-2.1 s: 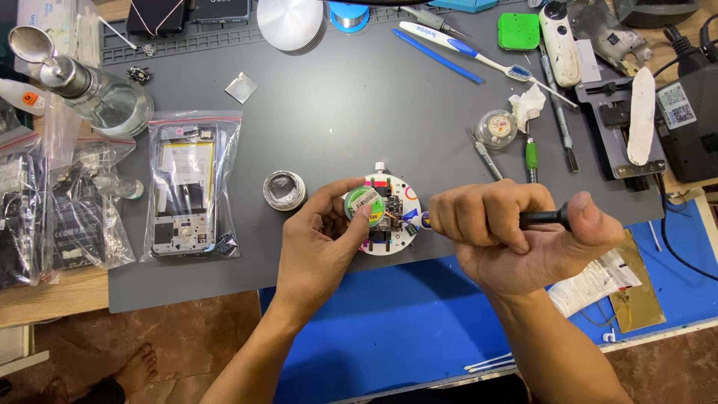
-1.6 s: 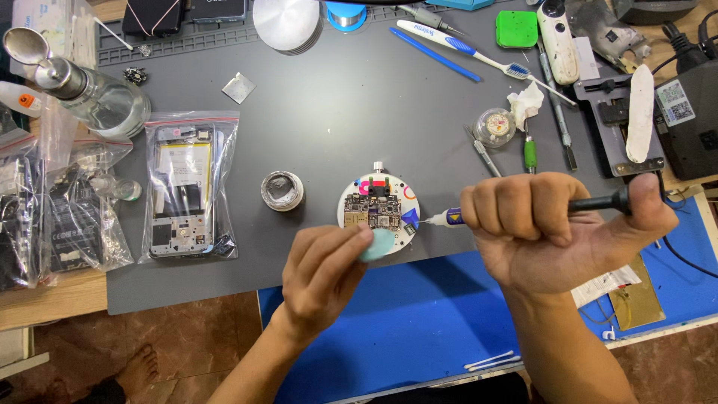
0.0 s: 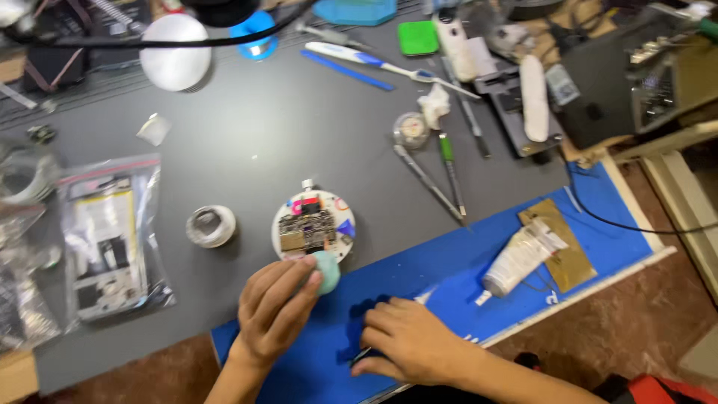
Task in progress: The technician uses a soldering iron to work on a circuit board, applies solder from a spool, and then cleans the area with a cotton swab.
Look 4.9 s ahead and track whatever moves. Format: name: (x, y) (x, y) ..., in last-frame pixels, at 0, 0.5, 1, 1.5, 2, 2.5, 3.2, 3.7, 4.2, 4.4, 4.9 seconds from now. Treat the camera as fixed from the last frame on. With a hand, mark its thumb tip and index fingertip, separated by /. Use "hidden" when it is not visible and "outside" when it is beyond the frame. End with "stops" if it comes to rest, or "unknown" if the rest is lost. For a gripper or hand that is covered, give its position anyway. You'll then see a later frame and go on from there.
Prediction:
purple flux syringe with black plunger: (393, 328) (409, 351) stops
soldering iron with green grip: (690, 16) outside (581, 179) (355, 264) (344, 266) (345, 267) (343, 266) (344, 265) (348, 265) stops
left hand: (315, 289)/(317, 280) (327, 281)/(322, 278) (330, 286)/(322, 283) (326, 279)/(323, 274) (323, 282)/(322, 275) (323, 280)/(323, 274) (321, 279)/(320, 272) (316, 278)/(320, 267) (315, 276)/(321, 267) stops
right hand: (352, 380)/(368, 351) (712, 21)/outside (572, 215)/(559, 206) (385, 280)/(379, 259) (374, 280)/(362, 261) stops

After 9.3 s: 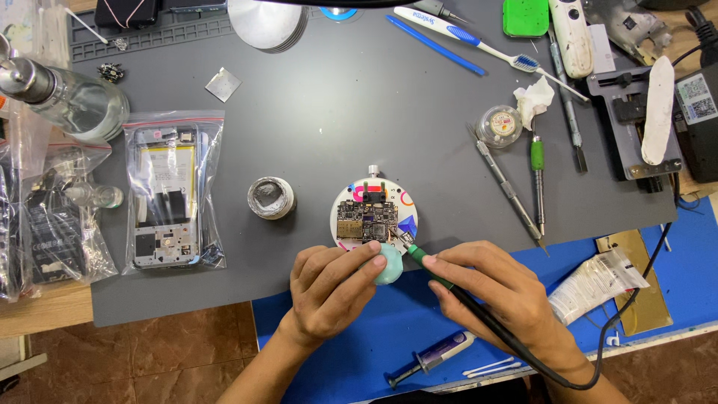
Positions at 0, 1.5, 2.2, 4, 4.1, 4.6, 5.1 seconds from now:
teal solder wick spool with green label: (386, 265) (386, 267) (387, 264) (243, 270) (235, 272) (270, 222) (334, 122)
soldering iron with green grip: (447, 281) (447, 287) (448, 281) outside outside outside outside
left hand: (366, 262)/(380, 261) (369, 267)/(379, 261) (369, 263)/(381, 259) (244, 272)/(229, 268) (238, 278)/(217, 273) (262, 230)/(248, 222) (324, 117)/(324, 103)
right hand: (435, 284)/(426, 261) (437, 289)/(428, 267) (439, 285)/(431, 262) outside outside outside outside

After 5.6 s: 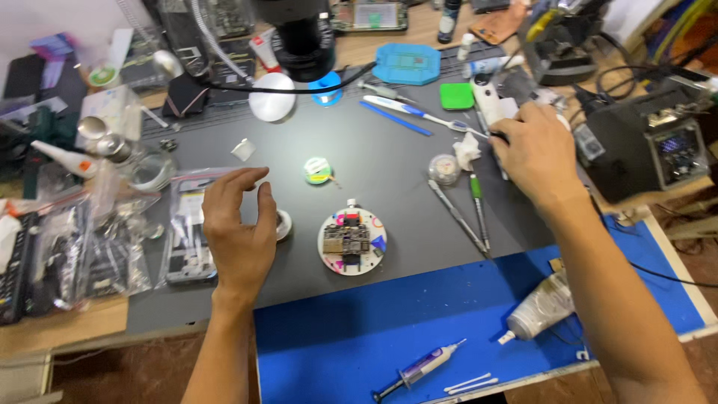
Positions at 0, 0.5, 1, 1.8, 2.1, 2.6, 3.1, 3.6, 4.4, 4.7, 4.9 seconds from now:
white cotton swab: (480, 134) (466, 178) (426, 214) (417, 210) (384, 225) (375, 224) stops
left hand: (260, 183)/(266, 169) (261, 253)/(251, 234) (372, 264)/(326, 201) stops
right hand: (498, 139)/(500, 132) (481, 193)/(477, 171) (435, 222)/(434, 213) (418, 213)/(414, 200) (398, 229)/(387, 219) (386, 228)/(379, 220) (387, 233)/(382, 225) (385, 232)/(382, 224) stops

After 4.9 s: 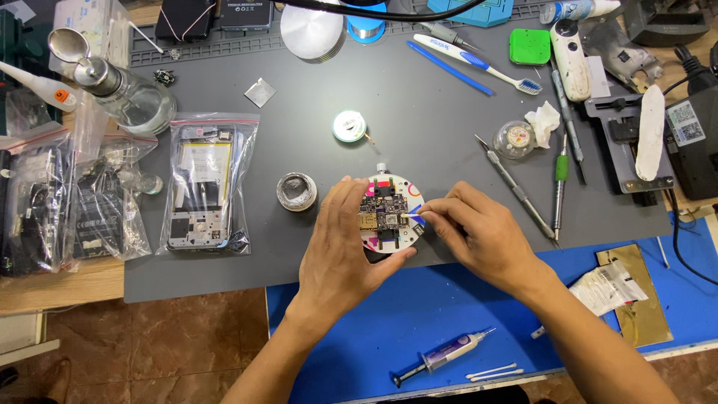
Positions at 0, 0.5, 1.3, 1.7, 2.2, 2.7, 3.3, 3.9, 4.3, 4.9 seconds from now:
white cotton swab: (416, 215) (415, 223) (415, 217) (415, 221) (421, 220) (419, 220) (419, 215) (422, 213) (420, 218) (431, 210)

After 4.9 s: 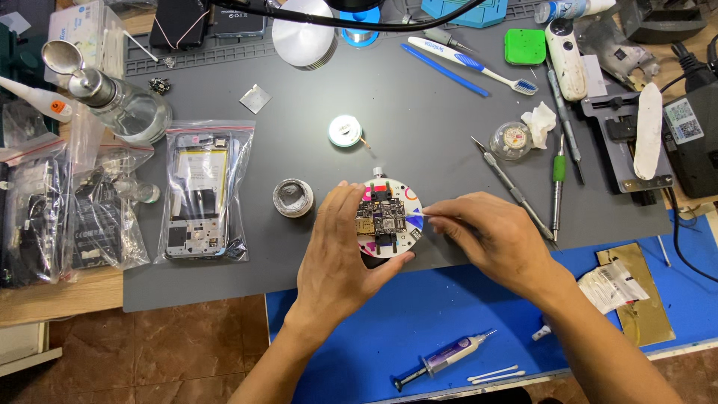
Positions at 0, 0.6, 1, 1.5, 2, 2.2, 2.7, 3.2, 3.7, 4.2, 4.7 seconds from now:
white cotton swab: (426, 214) (418, 224) (419, 215) (418, 222) (433, 225) (446, 199) (435, 191) (79, 55) (90, 72) (95, 73) (110, 79)
left hand: (408, 256)/(361, 189) (408, 256)/(362, 189) (409, 255)/(362, 190) (408, 256)/(363, 190) (407, 254)/(366, 191) (409, 253)/(395, 218) (323, 236)/(307, 219) (88, 130)/outside (98, 94)/outside (101, 94)/outside (105, 95)/outside
right hand: (434, 224)/(426, 212) (420, 223)/(419, 217) (418, 219)/(416, 216) (415, 222)/(412, 218) (428, 221)/(428, 229) (451, 200)/(439, 202) (447, 193)/(437, 184) (93, 70)/(94, 66) (96, 65)/(97, 62) (98, 70)/(105, 69) (108, 68)/(132, 75)

